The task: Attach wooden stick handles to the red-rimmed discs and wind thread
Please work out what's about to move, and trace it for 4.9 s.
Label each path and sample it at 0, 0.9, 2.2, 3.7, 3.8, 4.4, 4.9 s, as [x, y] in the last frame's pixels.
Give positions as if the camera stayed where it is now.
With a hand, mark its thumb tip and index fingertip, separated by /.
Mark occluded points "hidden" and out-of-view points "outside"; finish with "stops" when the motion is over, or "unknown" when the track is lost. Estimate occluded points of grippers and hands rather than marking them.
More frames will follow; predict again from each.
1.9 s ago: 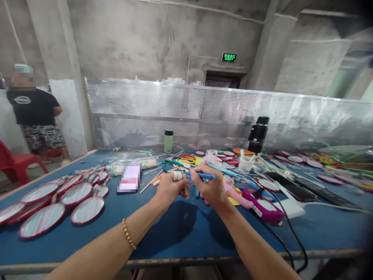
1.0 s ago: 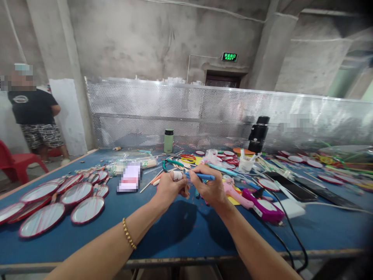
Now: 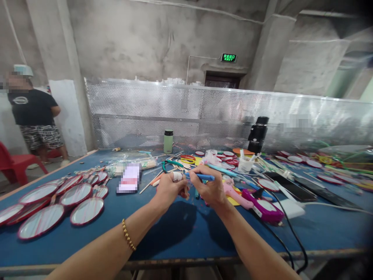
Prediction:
flat wooden stick handle: [186, 188] [186, 187] [189, 194] [181, 182] stops
left hand: [191, 181]/[187, 189] [192, 180]/[187, 188] [194, 190]/[190, 192] [184, 178]/[183, 183] stops
right hand: [192, 172]/[191, 179] [192, 171]/[191, 179] [193, 165]/[190, 162] [195, 167]/[193, 171] [195, 167]/[194, 173] [192, 170]/[191, 176] [192, 170]/[192, 177]

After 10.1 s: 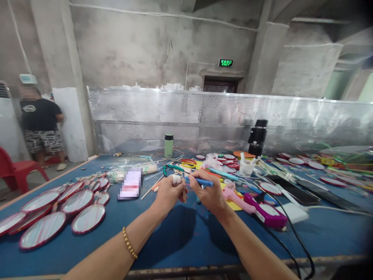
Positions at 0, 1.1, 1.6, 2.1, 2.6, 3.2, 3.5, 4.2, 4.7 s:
blue pen-shaped tool: [200, 182] [201, 181] [206, 179] [204, 176] [200, 179] [194, 183] [191, 186] stops
flat wooden stick handle: [184, 191] [184, 190] [184, 190] [184, 190] [183, 192] [185, 190] [187, 191] [187, 183] [182, 187]
left hand: [188, 184]/[187, 192] [189, 184]/[188, 192] [188, 184]/[186, 192] [189, 183]/[187, 193] [187, 183]/[185, 192] [188, 186]/[186, 192] [191, 185]/[189, 192] [191, 179]/[191, 181] [186, 180]/[184, 184]
right hand: [191, 177]/[190, 184] [192, 177]/[191, 183] [196, 173]/[194, 179] [196, 170]/[192, 171] [193, 177]/[189, 177] [191, 182]/[191, 184] [195, 174]/[191, 173] [195, 172]/[191, 172] [200, 169]/[195, 168]

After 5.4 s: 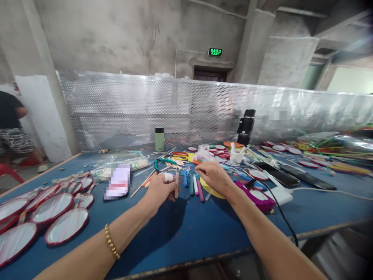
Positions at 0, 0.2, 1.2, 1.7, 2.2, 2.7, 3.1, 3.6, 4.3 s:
white marker with pink end: [195, 185] [195, 185] [195, 185] [195, 185] [195, 185] [193, 189] [198, 162] [193, 162] [195, 173]

